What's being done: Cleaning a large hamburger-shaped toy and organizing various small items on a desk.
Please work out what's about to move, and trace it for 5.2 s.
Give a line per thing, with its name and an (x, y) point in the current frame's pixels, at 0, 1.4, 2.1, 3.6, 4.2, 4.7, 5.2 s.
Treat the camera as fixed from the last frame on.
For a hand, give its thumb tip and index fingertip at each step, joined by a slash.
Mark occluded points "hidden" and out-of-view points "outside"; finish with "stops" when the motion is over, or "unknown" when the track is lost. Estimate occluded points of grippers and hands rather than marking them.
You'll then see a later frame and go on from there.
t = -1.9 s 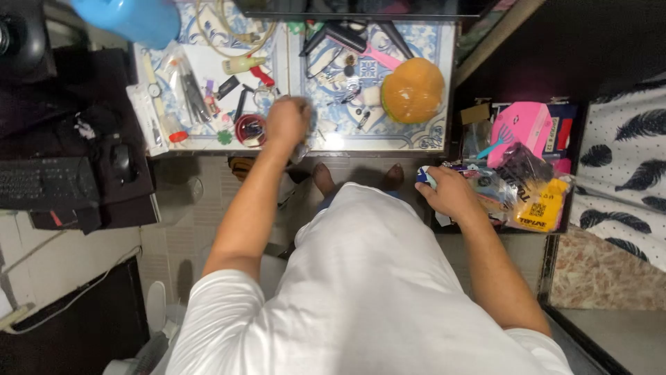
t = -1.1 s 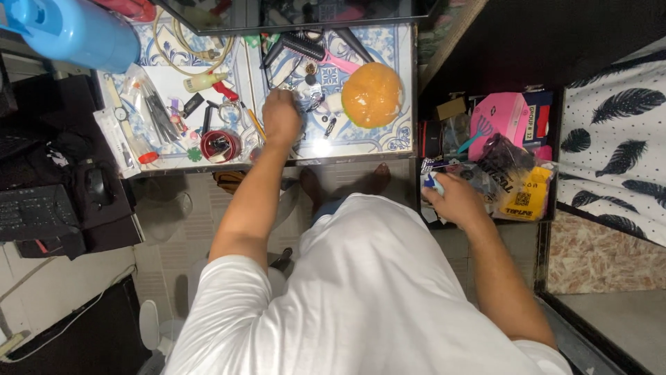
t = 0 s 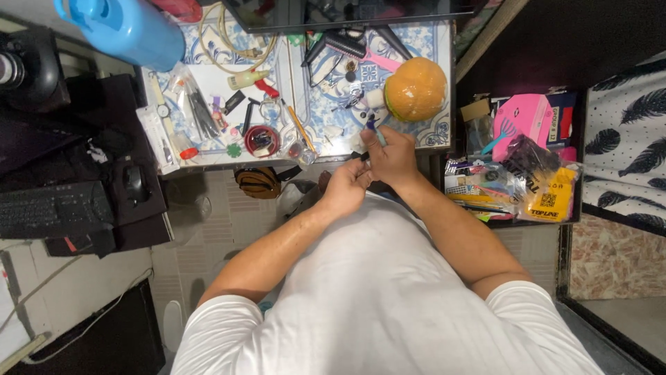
white and blue cloth: (375, 131) (459, 189) (468, 173) (384, 147) (409, 163) stops
left hand: (372, 173)/(376, 172) (313, 100)/(309, 94) (317, 114)/(314, 113) (335, 173)/(338, 168) (251, 149)/(248, 144) (254, 138)/(256, 137) (259, 138)/(265, 128)
right hand: (362, 134)/(378, 146) (455, 183)/(450, 185) (462, 167)/(463, 172) (373, 135)/(388, 142) (402, 156)/(414, 151) (406, 160)/(414, 160) (402, 160)/(410, 158)

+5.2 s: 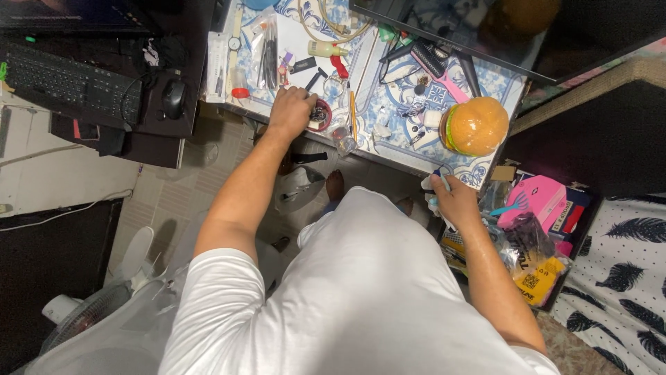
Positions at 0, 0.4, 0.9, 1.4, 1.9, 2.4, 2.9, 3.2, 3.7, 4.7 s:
white and blue cloth: (436, 184) (440, 185) (456, 194) (487, 220) (498, 215) (498, 217) (490, 211) (492, 210) (491, 214) (448, 195)
metal nail clipper: (418, 136) (418, 136) (418, 136) (418, 136) (418, 136) (418, 136) (418, 136) (430, 137) (391, 128) (309, 110)
small black clip: (413, 112) (413, 112) (413, 112) (413, 112) (413, 112) (418, 123) (422, 132) hidden hidden (310, 106)
left hand: (306, 105)/(314, 98) (311, 99)/(306, 99) (357, 112)/(363, 106) (432, 127)/(447, 108) (372, 106)/(374, 85) (400, 118)/(402, 115) (405, 142)/(408, 136) (419, 147)/(419, 131) (413, 124)/(420, 117) (298, 109)/(300, 103)
right hand: (433, 177)/(439, 179) (438, 178)/(444, 183) (454, 184)/(458, 188) (488, 214)/(485, 218) (499, 211)/(497, 217) (499, 212)/(497, 219) (489, 205)/(488, 211) (492, 204)/(489, 211) (491, 208)/(490, 215) (446, 189)/(453, 192)

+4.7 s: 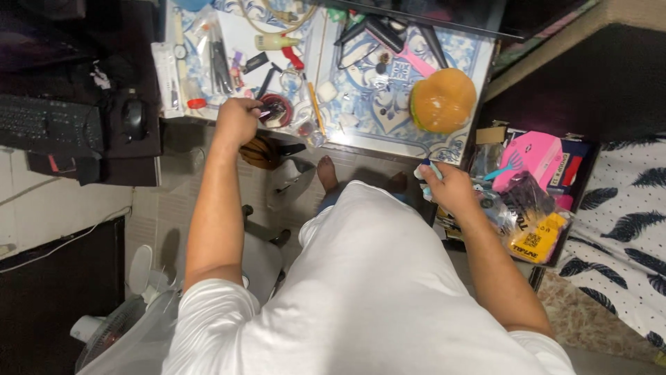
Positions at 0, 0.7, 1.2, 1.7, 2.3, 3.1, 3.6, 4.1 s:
white and blue cloth: (427, 173) (404, 172) (405, 166) (446, 185) (480, 211) (448, 183) (459, 194) (455, 183)
left hand: (259, 110)/(260, 104) (265, 102)/(263, 100) (276, 102)/(270, 101) (364, 113)/(363, 109) (379, 112)/(381, 111) (330, 108)/(331, 106) (339, 102)/(343, 97) (339, 99)/(335, 97)
right hand: (422, 168)/(432, 169) (399, 167)/(410, 165) (399, 162)/(409, 166) (442, 179)/(450, 182) (479, 206)/(483, 209) (443, 179)/(451, 183) (457, 187)/(462, 191) (451, 178)/(463, 176)

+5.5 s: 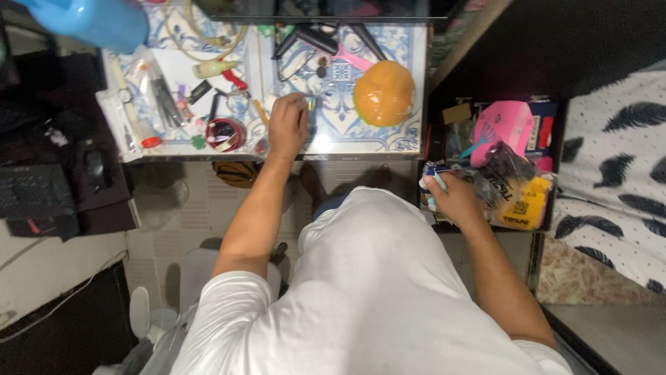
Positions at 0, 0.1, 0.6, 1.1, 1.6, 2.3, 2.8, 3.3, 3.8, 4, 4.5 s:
white and blue cloth: (432, 183) (423, 179) (366, 172) (366, 175) (415, 185) (422, 183) (422, 184) (416, 180) (411, 171) (425, 125) (405, 119)
small shiny packet: (309, 103) (296, 112) (195, 136) hidden hidden hidden hidden hidden hidden hidden hidden
left hand: (305, 109)/(303, 106) (292, 117)/(289, 117) (190, 137)/(187, 132) (242, 128)/(241, 123) (315, 130)/(311, 126) (304, 117)/(303, 113) (320, 124)/(320, 118) (322, 102)/(319, 95) (325, 108)/(325, 101) (311, 118)/(315, 109) (226, 138)/(219, 128)
right hand: (426, 178)/(434, 180) (416, 176)/(425, 178) (357, 171)/(374, 173) (357, 173)/(373, 178) (407, 181)/(417, 183) (415, 179)/(422, 181) (414, 181)/(424, 184) (408, 177)/(418, 179) (406, 170)/(412, 167) (424, 126)/(424, 124) (407, 112)/(406, 115)

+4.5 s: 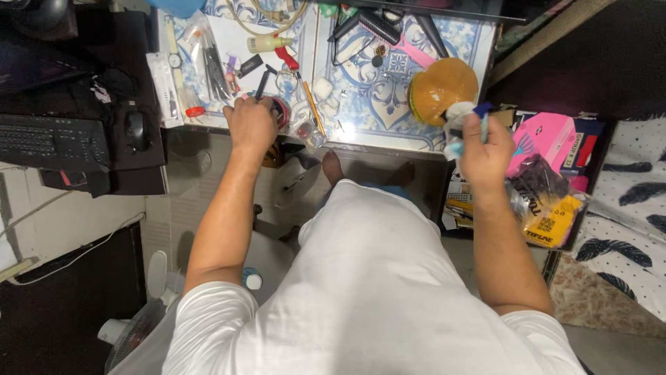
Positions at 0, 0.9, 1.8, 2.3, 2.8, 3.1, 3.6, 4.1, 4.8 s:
hamburger-shaped toy: (443, 92) (440, 98) (422, 107) (420, 110) (419, 105) (420, 106) (420, 108) (417, 105) (410, 107)
white and blue cloth: (464, 123) (501, 79) (454, 71) (424, 86) (425, 78) (434, 79) (436, 82) (431, 75) (413, 84)
left hand: (272, 115)/(267, 104) (439, 136)/(420, 71) (423, 140)/(395, 80) (422, 142)/(400, 75) (420, 142)/(398, 76) (420, 143)/(399, 75) (419, 143)/(396, 76) stops
right hand: (469, 117)/(465, 120) (527, 80)/(502, 76) (460, 63)/(451, 56) (431, 83)/(431, 66) (436, 82)/(439, 68) (439, 77)/(429, 69) (442, 83)/(433, 73) (435, 84)/(429, 70) (429, 91)/(427, 73)

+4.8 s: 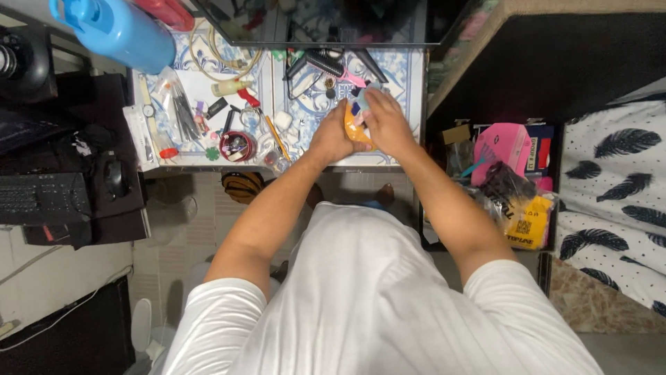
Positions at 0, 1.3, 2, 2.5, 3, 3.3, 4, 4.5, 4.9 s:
hamburger-shaped toy: (360, 123) (370, 133) (367, 139) (359, 131) (362, 129) (368, 132) (366, 134) (368, 139) (359, 149)
white and blue cloth: (360, 104) (388, 113) (365, 120) (364, 110) (377, 107) (386, 107) (383, 115) (399, 110) (360, 127)
left hand: (371, 153)/(341, 98) (370, 152)/(354, 118) (373, 150)/(353, 116) (368, 146)/(350, 114) (366, 144)/(351, 108) (365, 144)/(347, 109) (365, 144)/(348, 110) (357, 149)/(362, 106) (360, 150)/(347, 121)
right hand: (374, 108)/(371, 93) (386, 118)/(391, 106) (369, 118)/(370, 103) (366, 117)/(369, 101) (374, 122)/(376, 105) (396, 110)/(388, 105) (391, 123)/(387, 108) (413, 112)/(402, 108) (364, 142)/(361, 124)

